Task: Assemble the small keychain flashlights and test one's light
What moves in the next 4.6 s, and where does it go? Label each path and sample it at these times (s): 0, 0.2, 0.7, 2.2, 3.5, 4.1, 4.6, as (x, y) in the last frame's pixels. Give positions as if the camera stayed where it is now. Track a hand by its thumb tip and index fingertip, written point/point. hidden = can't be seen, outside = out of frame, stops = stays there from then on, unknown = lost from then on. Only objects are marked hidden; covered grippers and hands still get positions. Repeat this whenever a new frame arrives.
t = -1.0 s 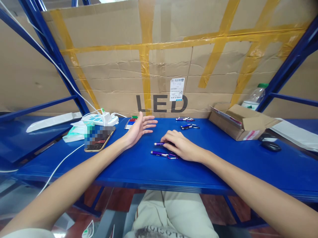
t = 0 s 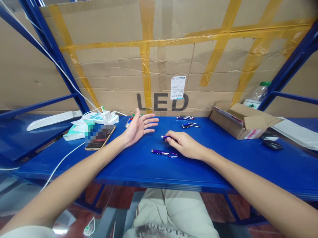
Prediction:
purple keychain flashlight: (163, 153) (163, 153) (163, 153) (162, 152) (169, 140) (170, 140) (170, 143)
left hand: (141, 107)/(157, 115) (141, 107)/(157, 115) (142, 107)/(157, 115) (142, 108)/(157, 116) (140, 107)/(155, 113) (141, 107)/(155, 114) (156, 118)/(158, 120)
right hand: (166, 139)/(165, 141) (166, 138)/(165, 141) (167, 136)/(166, 139) (159, 156)/(159, 151) (166, 141)/(163, 142) (168, 140)/(167, 142) (170, 146)/(169, 143)

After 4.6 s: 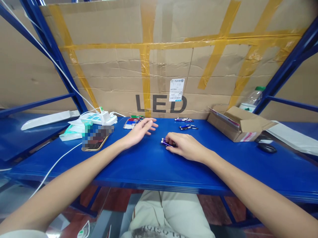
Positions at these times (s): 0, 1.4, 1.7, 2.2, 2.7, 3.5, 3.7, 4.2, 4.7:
purple keychain flashlight: (168, 141) (164, 141) (163, 141) (161, 141) (139, 136) (133, 129) (133, 129) (130, 129) (127, 129)
purple keychain flashlight: (168, 143) (164, 143) (163, 143) (161, 143) (138, 138) (132, 131) (132, 131) (129, 131) (126, 130)
purple keychain flashlight: (168, 145) (163, 145) (163, 145) (160, 145) (138, 140) (131, 133) (131, 133) (128, 133) (125, 132)
left hand: (154, 119)/(157, 121) (166, 147)/(167, 144) (165, 147)/(166, 143) (159, 146)/(160, 143) (133, 139)/(134, 138) (126, 131)/(129, 131) (126, 131)/(129, 131) (149, 132)/(149, 133) (155, 139)/(157, 138)
right hand: (168, 148)/(167, 144) (172, 142)/(172, 142) (169, 145)/(170, 145) (172, 135)/(173, 136) (172, 136)/(172, 136) (171, 137)/(171, 136) (171, 137)/(171, 136) (182, 127)/(179, 126) (189, 129)/(185, 126)

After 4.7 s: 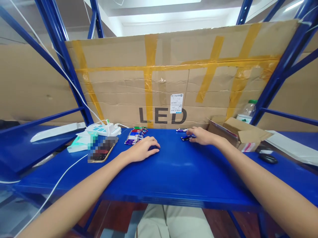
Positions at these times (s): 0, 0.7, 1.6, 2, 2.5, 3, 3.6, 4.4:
pair of black keychain flashlights: hidden hidden hidden hidden (188, 132) (194, 135) (202, 146) (185, 142)
right hand: (190, 140)/(187, 136) (188, 139)/(184, 132) (185, 130)/(183, 129) (188, 130)/(187, 132) (189, 132)/(189, 131) (199, 136)/(196, 135) (206, 149)/(201, 145) (186, 144)/(188, 143)

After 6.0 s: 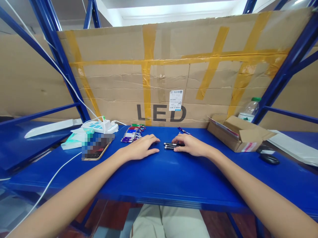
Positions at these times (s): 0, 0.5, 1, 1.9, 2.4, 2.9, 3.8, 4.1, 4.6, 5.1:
black keychain flashlight: (171, 143) (167, 148) (167, 147) (164, 141) (163, 140) (160, 139) (161, 141) stops
left hand: (159, 150)/(161, 143) (161, 154)/(161, 147) (154, 145)/(155, 145) (162, 141)/(163, 141) (161, 142)/(163, 140) (161, 140)/(162, 138) (162, 144)/(163, 142) stops
right hand: (173, 150)/(172, 146) (170, 154)/(168, 148) (169, 155)/(170, 151) (168, 144)/(168, 143) (169, 140)/(165, 142) (168, 141)/(162, 137) (168, 144)/(165, 144) (168, 145)/(167, 146) (168, 148)/(168, 148) (169, 144)/(170, 145)

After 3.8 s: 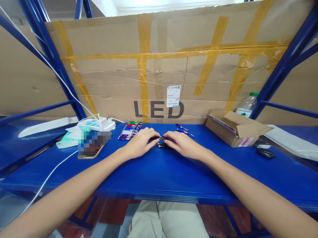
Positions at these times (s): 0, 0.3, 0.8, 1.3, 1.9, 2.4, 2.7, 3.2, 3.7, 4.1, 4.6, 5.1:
black end cap with clip: hidden hidden hidden hidden (166, 137) (165, 136) (165, 136) (165, 133) (176, 153) stops
right hand: (165, 141)/(162, 141) (165, 142)/(164, 143) (165, 144)/(165, 145) (167, 141)/(167, 141) (166, 139)/(166, 142) (165, 139)/(165, 143) (165, 139)/(165, 143) (166, 136)/(164, 138) (178, 154)/(176, 156) (179, 154)/(178, 154) (167, 140)/(169, 144) (165, 135)/(171, 143)

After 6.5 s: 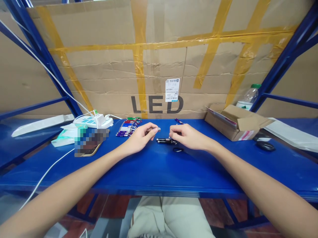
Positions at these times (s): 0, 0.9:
right hand: (170, 134)/(175, 139) (166, 143)/(177, 147)

